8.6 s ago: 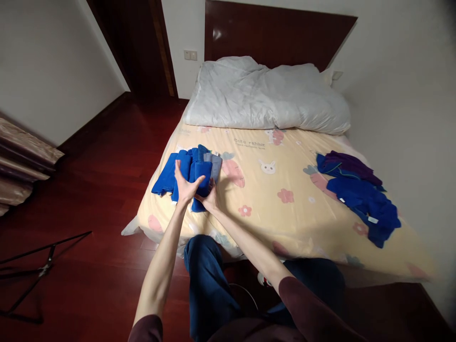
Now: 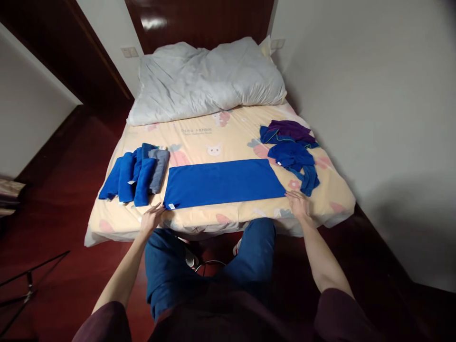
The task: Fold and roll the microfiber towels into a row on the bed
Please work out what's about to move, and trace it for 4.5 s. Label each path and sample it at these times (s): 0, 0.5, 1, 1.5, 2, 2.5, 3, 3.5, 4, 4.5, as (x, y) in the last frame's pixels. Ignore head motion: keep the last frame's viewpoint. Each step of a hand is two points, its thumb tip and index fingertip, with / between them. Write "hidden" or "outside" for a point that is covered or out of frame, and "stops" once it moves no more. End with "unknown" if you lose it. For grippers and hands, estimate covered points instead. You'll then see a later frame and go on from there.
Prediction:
left hand: (162, 212)/(168, 209) (183, 183)/(185, 171) (213, 197)/(213, 185) (185, 197)/(179, 187) (184, 198)/(178, 188) (187, 197)/(182, 188) (214, 182)/(214, 173) (186, 170)/(181, 164) (187, 179)/(182, 171) (184, 218)/(177, 207)
right hand: (290, 198)/(283, 195) (250, 178)/(249, 167) (214, 192)/(212, 183) (254, 190)/(256, 181) unknown

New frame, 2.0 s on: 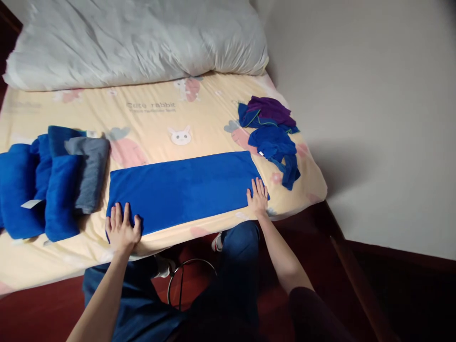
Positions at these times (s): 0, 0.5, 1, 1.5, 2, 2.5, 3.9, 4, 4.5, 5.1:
left hand: (138, 217)/(127, 203) (144, 215)/(135, 202) (183, 185)/(182, 173) (139, 173)/(129, 163) (141, 188)/(131, 176) (142, 248)/(130, 233) (179, 225)/(183, 225) (180, 193)/(184, 193) (189, 160)/(189, 158) (186, 152)/(189, 150)

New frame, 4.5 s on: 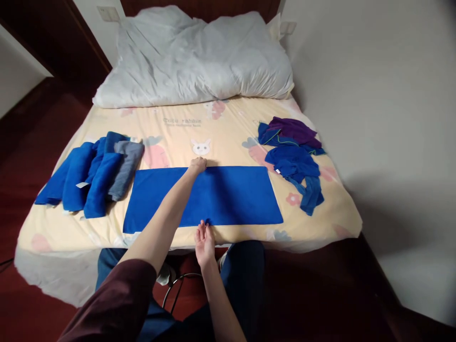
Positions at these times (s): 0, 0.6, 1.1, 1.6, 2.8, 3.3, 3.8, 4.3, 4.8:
blue microfiber towel with white tag: (205, 196) (205, 198) (196, 199) (93, 261) outside (161, 200) (187, 209) (184, 218) (186, 216)
left hand: (205, 168)/(205, 166) (203, 160)/(206, 159) (158, 117)/(159, 116) unknown
right hand: (207, 224)/(205, 222) (208, 228)/(205, 231) (266, 225)/(267, 212) unknown

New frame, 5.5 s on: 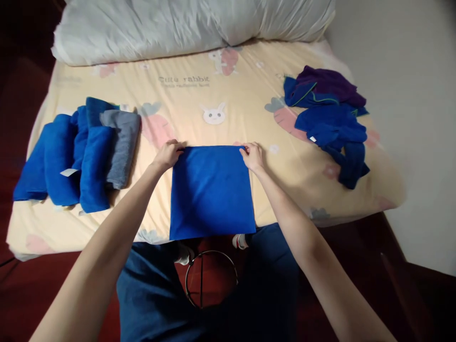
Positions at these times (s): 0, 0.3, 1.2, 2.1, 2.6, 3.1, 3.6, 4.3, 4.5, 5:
blue microfiber towel with white tag: (212, 190) (212, 190) (212, 181) stops
left hand: (182, 151)/(185, 149) (182, 146)/(182, 148) (177, 139)/(175, 139) (195, 149)/(187, 134) (201, 167)/(199, 151) (202, 192)/(200, 175) (192, 212)/(188, 192) (180, 224)/(192, 215) (175, 223)/(186, 211) (174, 222)/(182, 209)
right hand: (241, 148)/(240, 147) (243, 146)/(242, 147) (238, 136)/(242, 135) (227, 140)/(233, 128) (228, 160)/(231, 146) (225, 187)/(227, 170) (234, 205)/(238, 185) (251, 217)/(241, 208) (254, 215)/(242, 207) (256, 213)/(246, 203)

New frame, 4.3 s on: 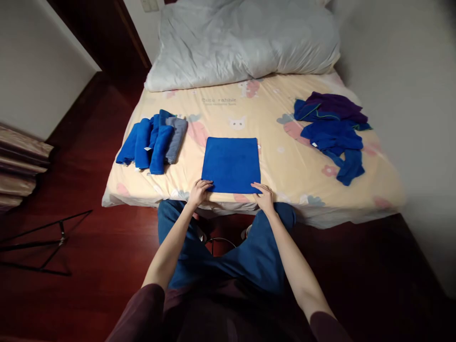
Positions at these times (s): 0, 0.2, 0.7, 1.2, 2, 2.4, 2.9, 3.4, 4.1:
left hand: (205, 190)/(213, 186) (202, 189)/(210, 183) (201, 187)/(208, 181) (200, 184)/(205, 178) (201, 177)/(202, 180) (200, 175)/(201, 176) (201, 176)/(202, 177) (202, 178)/(201, 178) (211, 190)/(216, 178)
right hand: (256, 193)/(249, 186) (259, 192)/(250, 185) (260, 191)/(253, 183) (260, 189)/(254, 183) (259, 175)/(263, 185) (260, 173)/(265, 183) (257, 179)/(260, 187) (257, 179)/(259, 185) (247, 191)/(243, 179)

